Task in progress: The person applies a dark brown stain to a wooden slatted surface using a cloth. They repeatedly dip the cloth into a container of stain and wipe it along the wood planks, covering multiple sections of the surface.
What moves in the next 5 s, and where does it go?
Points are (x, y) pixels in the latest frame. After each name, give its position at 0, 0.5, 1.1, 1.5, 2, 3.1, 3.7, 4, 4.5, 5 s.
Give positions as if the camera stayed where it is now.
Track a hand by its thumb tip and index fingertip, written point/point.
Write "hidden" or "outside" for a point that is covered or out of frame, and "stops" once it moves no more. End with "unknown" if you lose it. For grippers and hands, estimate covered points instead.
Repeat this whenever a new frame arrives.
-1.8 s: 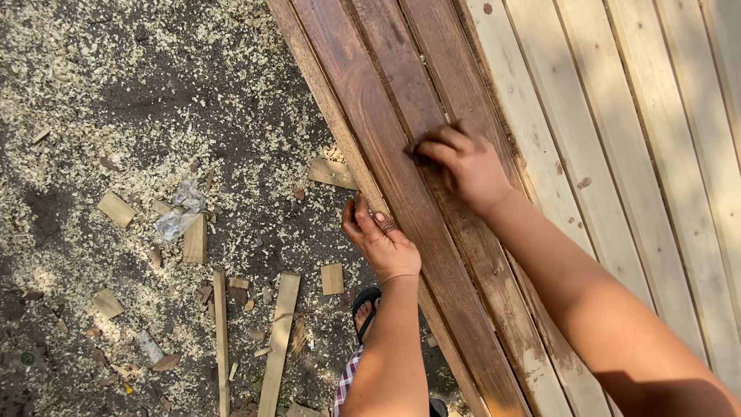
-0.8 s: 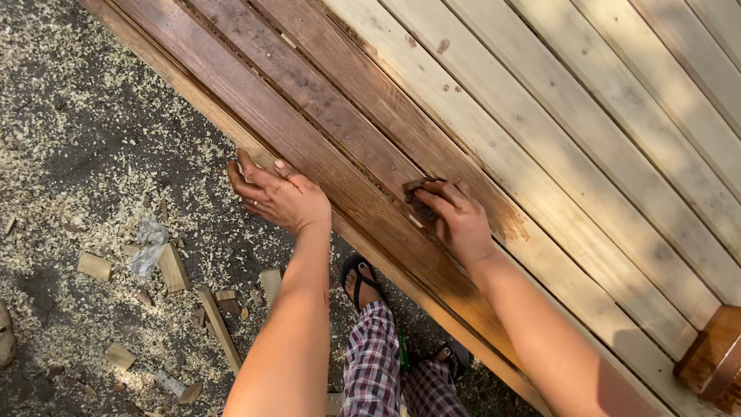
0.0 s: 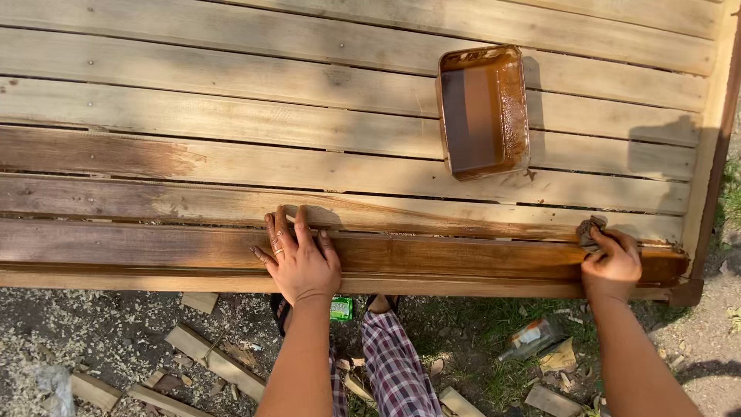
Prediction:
small stain-soaked cloth: (592, 234) (407, 226) (392, 235) (510, 232) (521, 155) (587, 236) (594, 229) (649, 199) (544, 193) (586, 179)
rectangular plastic stain container: (483, 112) (483, 112) (483, 112) (483, 112) (483, 112) (483, 112) (483, 112) (483, 112) (483, 112) (505, 76)
left hand: (320, 232)/(296, 205) (306, 241)/(288, 212) (309, 245)/(293, 217) (317, 244)/(301, 217) (307, 239)/(289, 213) (426, 254)/(412, 225) (431, 258)/(434, 228) (441, 259)/(448, 227) (443, 194)/(426, 188) (466, 156)/(454, 140)
right hand: (598, 238)/(592, 222) (417, 246)/(407, 228) (401, 253)/(402, 237) (506, 230)/(514, 220) (522, 168)/(529, 153) (589, 255)/(593, 236) (589, 251)/(599, 231) (622, 214)/(630, 198) (540, 216)/(545, 196) (570, 204)/(580, 183)

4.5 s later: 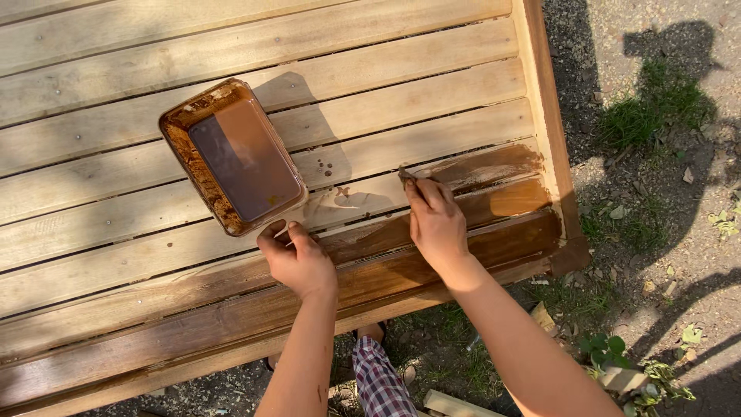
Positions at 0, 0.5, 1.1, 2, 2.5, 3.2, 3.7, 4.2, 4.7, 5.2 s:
small stain-soaked cloth: (411, 180) (451, 149) (426, 191) (539, 115) (548, 119) (567, 230) (571, 182) (513, 246) (510, 148) (426, 158)
rectangular plastic stain container: (233, 156) (245, 100) (249, 88) stops
left hand: (292, 222)/(278, 220) (290, 180)/(277, 165) (314, 279)/(288, 251) (320, 268)/(300, 244) (321, 266)/(302, 242) (325, 264)/(306, 241) (328, 263)/(309, 239) (327, 262)/(307, 240) (324, 265)/(305, 242) (317, 266)/(292, 241)
right hand: (417, 204)/(412, 183) (447, 180)/(446, 156) (439, 217)/(414, 198) (552, 150)/(545, 134) (579, 161)/(569, 151) (584, 249)/(578, 244) (595, 216)/(577, 203) (520, 263)/(510, 252) (494, 161)/(504, 142) (426, 175)/(426, 165)

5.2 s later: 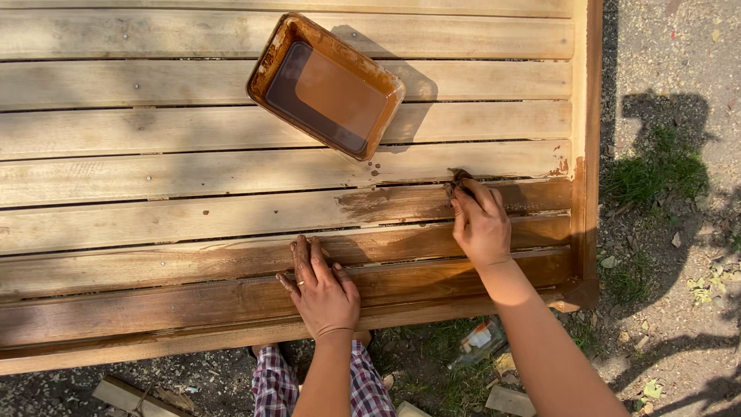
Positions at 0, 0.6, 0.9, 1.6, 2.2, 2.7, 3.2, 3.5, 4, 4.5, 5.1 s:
small stain-soaked cloth: (459, 183) (355, 98) (405, 169) (412, 179) (526, 186) (473, 195) (443, 206) (433, 208) (468, 222) (330, 250) (280, 256)
left hand: (333, 266)/(313, 237) (343, 258)/(324, 229) (341, 261)/(323, 231) (262, 273)/(240, 247) (263, 276)/(245, 251) (258, 277)/(241, 251) (255, 279)/(238, 254) (258, 276)/(240, 251) stops
right hand: (455, 199)/(456, 189) (363, 101)/(351, 93) (401, 171)/(395, 157) (418, 201)/(408, 188) (517, 198)/(514, 184) (473, 222)/(460, 198) (449, 233)/(434, 216) (424, 221)/(428, 210) (457, 225)/(463, 214) (343, 261)/(332, 251) (297, 266)/(285, 254)

